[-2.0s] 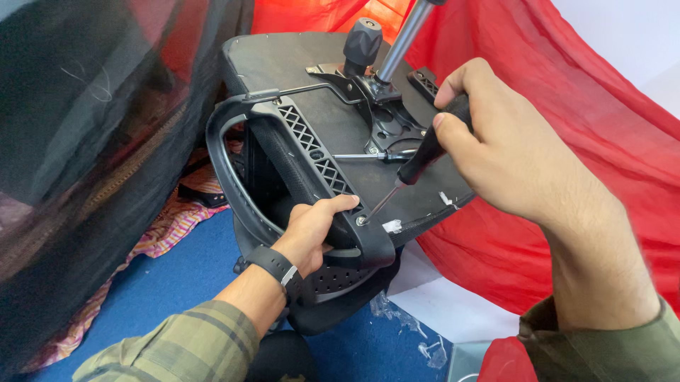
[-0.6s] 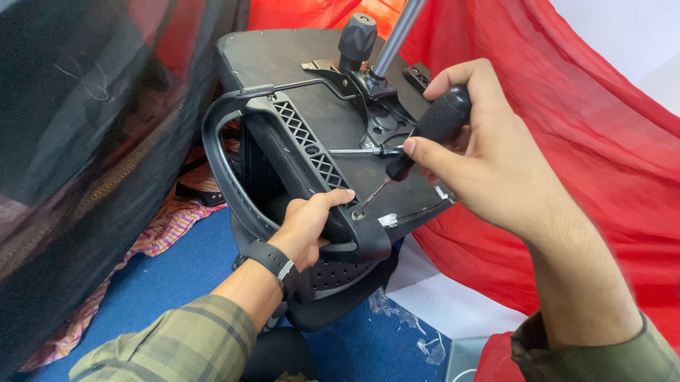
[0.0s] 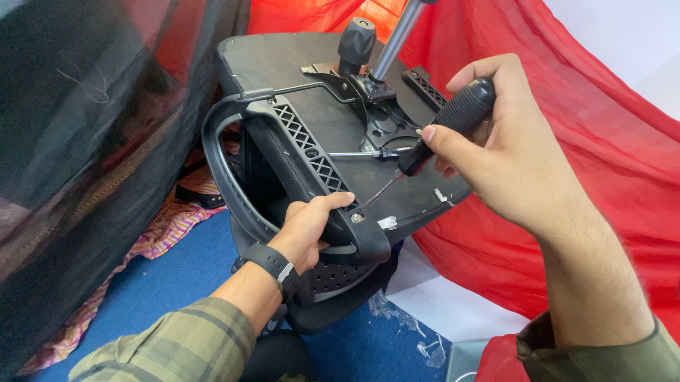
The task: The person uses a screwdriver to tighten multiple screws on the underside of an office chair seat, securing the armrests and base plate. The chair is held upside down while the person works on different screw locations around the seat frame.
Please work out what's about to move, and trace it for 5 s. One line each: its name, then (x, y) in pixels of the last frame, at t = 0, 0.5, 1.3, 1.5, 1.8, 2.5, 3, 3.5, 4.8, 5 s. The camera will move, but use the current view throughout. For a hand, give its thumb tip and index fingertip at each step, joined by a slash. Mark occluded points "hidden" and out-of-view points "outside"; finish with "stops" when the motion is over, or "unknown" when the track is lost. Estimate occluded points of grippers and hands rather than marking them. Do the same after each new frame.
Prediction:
black-handled screwdriver: (431, 141) (427, 141) (424, 144) (428, 149) (438, 156) (474, 165) (447, 174) (443, 180) (425, 161) (431, 158)
right hand: (428, 133)/(459, 88) (425, 128)/(453, 90) (416, 130)/(449, 87) (421, 134)/(452, 92) (432, 139)/(462, 96) (473, 145)/(502, 114) (451, 162)/(478, 132) (450, 190)/(462, 154) (425, 178)/(432, 138) (427, 160)/(446, 120)

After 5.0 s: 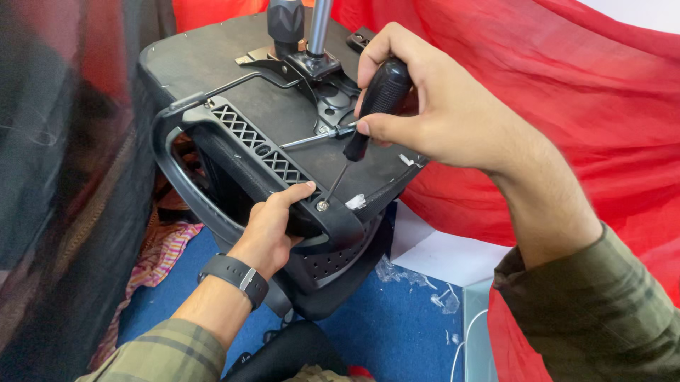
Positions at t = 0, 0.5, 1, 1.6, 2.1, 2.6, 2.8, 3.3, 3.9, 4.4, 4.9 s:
black-handled screwdriver: (367, 126) (362, 130) (356, 132) (356, 130) (354, 127) (349, 130) (349, 127) (349, 127) (361, 131) (374, 135) (370, 135)
right hand: (364, 129)/(367, 84) (350, 117)/(366, 64) (334, 116)/(354, 71) (343, 113)/(355, 70) (341, 115)/(350, 72) (335, 121)/(344, 80) (339, 119)/(347, 75) (340, 119)/(347, 80) (364, 129)/(365, 85) (383, 136)/(384, 94) (373, 130)/(378, 92)

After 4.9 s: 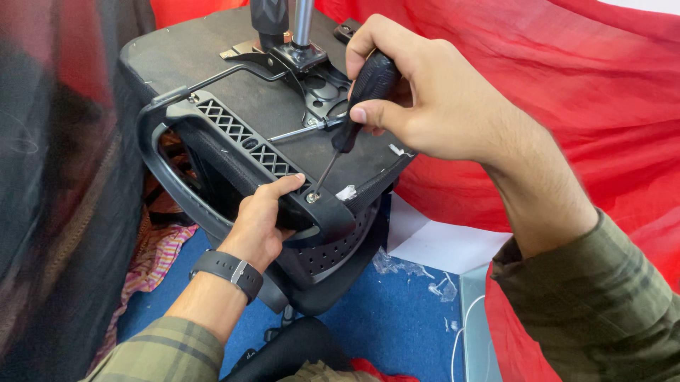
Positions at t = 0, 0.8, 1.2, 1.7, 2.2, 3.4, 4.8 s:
black-handled screwdriver: (355, 121) (332, 120) (331, 121) (333, 121) (333, 119) (334, 123) (323, 125)
right hand: (358, 116)/(360, 76) (317, 116)/(325, 76) (331, 124)/(321, 86) (350, 119)/(328, 84) (344, 115)/(327, 78) (345, 127)/(329, 84) (295, 106)/(309, 59)

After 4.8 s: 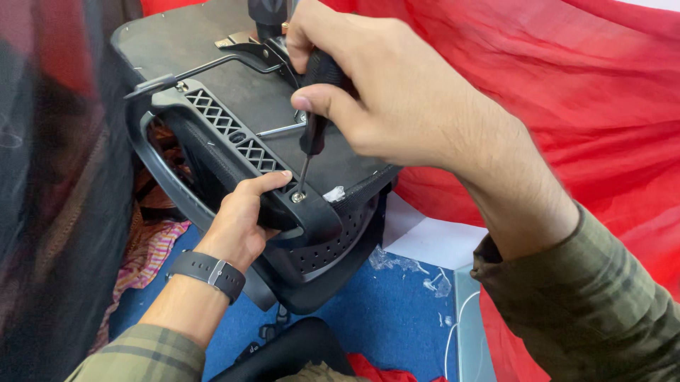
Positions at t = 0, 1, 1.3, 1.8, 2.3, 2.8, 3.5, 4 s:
black-handled screwdriver: (316, 123) (303, 116) (307, 121) (314, 119) (312, 115) (313, 117) (295, 116) (300, 120)
right hand: (288, 103)/(303, 55) (294, 87)/(293, 43) (287, 70)/(310, 55) (300, 63)/(318, 58) (296, 55)/(319, 47) (301, 78)/(327, 59) (271, 53)/(261, 31) (278, 77)/(285, 48)

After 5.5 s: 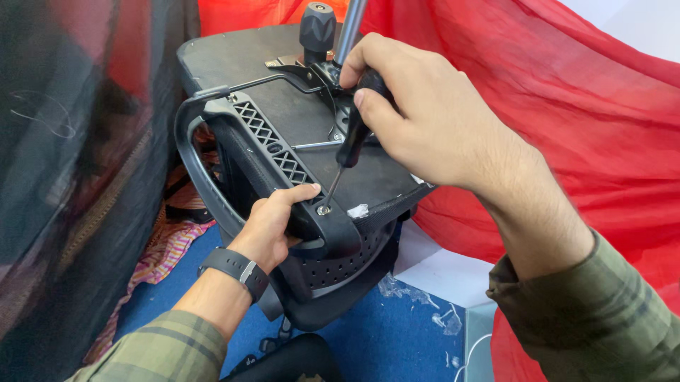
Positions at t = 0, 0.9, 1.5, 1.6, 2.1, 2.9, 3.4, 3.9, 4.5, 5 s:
black-handled screwdriver: (354, 137) (354, 137) (362, 138) (357, 139) (368, 137) (377, 106) hidden hidden (379, 111) (372, 134)
left hand: (313, 187)/(314, 193) (312, 186)/(311, 190) (312, 186)/(313, 191) (312, 186)/(313, 189) (312, 185)/(312, 189) (306, 182)/(309, 181) (301, 179)/(306, 177) (301, 174)/(308, 173) (309, 176)/(310, 176) (309, 178)/(311, 181)
right hand: (348, 91)/(345, 68) (346, 97)/(375, 90) (347, 108)/(392, 98) (342, 101)/(367, 79) (366, 106)/(383, 83) (358, 110)/(384, 49) (331, 115)/(370, 60) (349, 129)/(380, 54) (364, 124)/(384, 76) (367, 114)/(387, 68)

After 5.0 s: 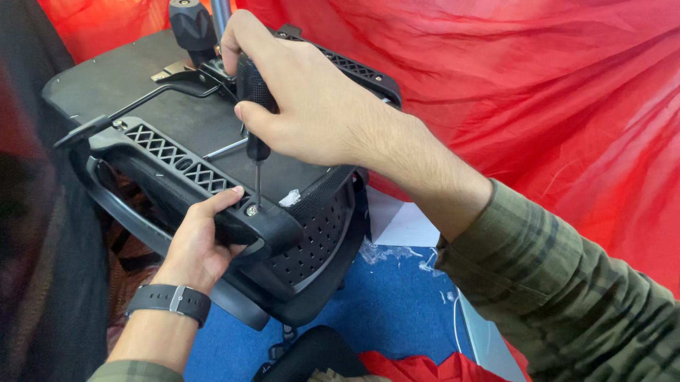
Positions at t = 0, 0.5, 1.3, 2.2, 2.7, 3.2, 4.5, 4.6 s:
left hand: (238, 190)/(242, 193) (238, 189)/(242, 194) (240, 193)/(244, 194) (240, 194)/(244, 196) (238, 193)/(242, 194) (238, 193)/(240, 194) (181, 182)/(189, 187) (189, 188)/(191, 188)
right hand: (244, 112)/(237, 59) (242, 120)/(229, 74) (239, 140)/(229, 88) (241, 137)/(218, 93) (221, 140)/(233, 77) (228, 127)/(217, 71) (242, 120)/(267, 73) (226, 102)/(265, 53)

